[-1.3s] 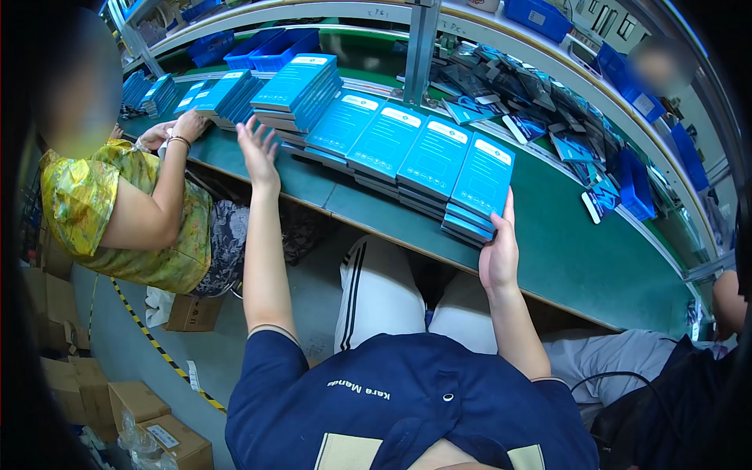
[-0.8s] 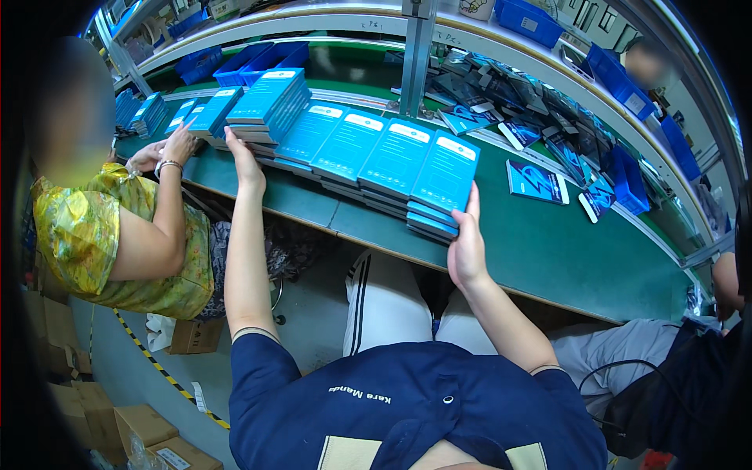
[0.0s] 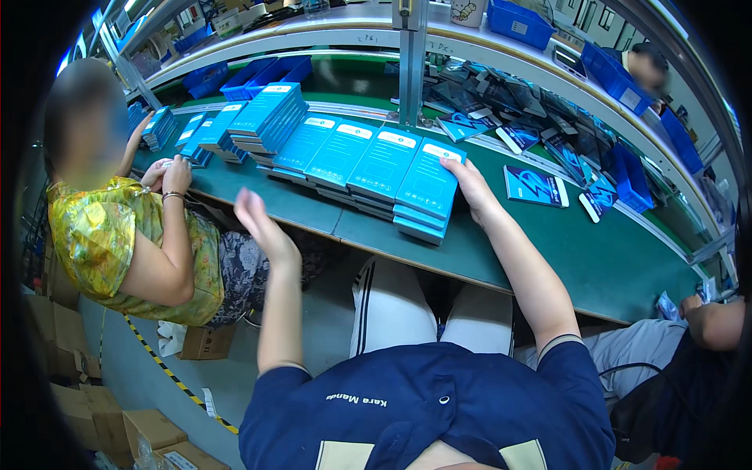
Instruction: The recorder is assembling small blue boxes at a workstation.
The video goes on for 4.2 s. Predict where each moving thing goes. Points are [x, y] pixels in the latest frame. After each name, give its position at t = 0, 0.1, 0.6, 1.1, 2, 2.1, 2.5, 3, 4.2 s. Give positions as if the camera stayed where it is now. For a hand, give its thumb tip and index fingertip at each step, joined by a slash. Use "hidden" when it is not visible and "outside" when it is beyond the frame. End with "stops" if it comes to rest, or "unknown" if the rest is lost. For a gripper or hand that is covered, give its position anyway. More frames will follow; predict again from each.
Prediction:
stack of blue boxes: [428, 190] [426, 199] [352, 259] [273, 145] [287, 132] stops
stack of blue boxes: [383, 169] [383, 169] [383, 169] [383, 169] [383, 169] [383, 169] [383, 175] [346, 216] [323, 124]
left hand: [254, 200]/[248, 189] [315, 246]/[308, 235] [336, 280]/[335, 252] [257, 150]/[259, 148] [241, 137]/[262, 125] [239, 135]/[264, 126] [299, 217]/[303, 201] [329, 225]/[340, 215] [306, 145]/[259, 156]
right hand: [444, 158]/[443, 157] [443, 170]/[444, 166] [436, 241]/[430, 217] [455, 227]/[473, 199] [453, 238]/[469, 209] [451, 240]/[467, 210] [401, 168]/[421, 157] [368, 197]/[385, 181] [357, 100]/[382, 96]

